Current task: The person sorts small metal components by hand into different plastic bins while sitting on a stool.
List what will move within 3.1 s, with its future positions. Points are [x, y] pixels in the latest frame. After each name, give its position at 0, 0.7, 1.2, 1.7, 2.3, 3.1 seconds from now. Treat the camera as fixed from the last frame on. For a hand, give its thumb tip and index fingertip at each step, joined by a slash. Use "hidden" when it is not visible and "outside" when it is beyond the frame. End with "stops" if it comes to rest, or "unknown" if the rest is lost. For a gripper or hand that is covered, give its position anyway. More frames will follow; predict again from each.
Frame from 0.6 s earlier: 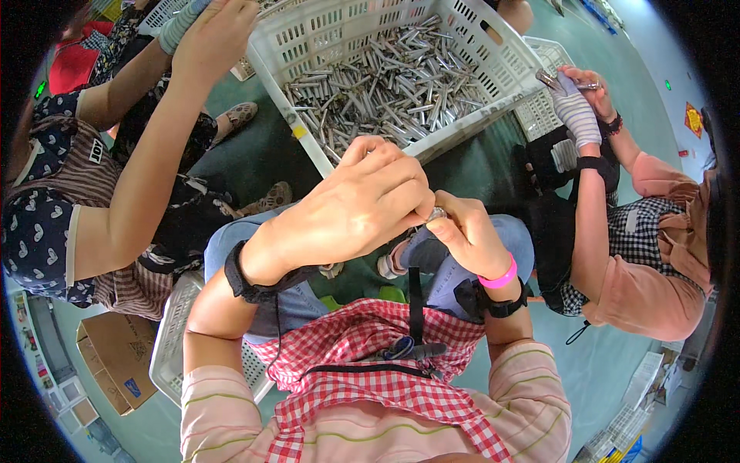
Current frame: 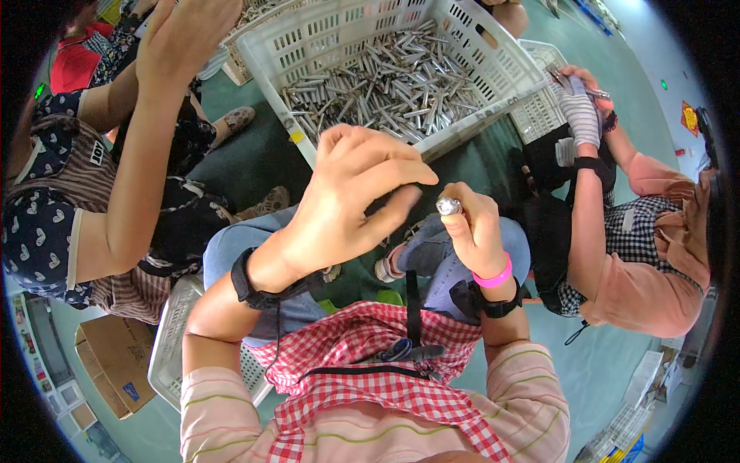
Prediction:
left hand: [409, 193]/[419, 175] [406, 207]/[417, 194] [418, 179]/[414, 188] [413, 201]/[422, 189] [406, 211]/[418, 198] [415, 191]/[416, 185]
right hand: [432, 212]/[440, 202] [416, 213]/[440, 201] [427, 212]/[437, 201] [431, 207]/[439, 200] [415, 213]/[433, 204] [437, 207]/[439, 202]

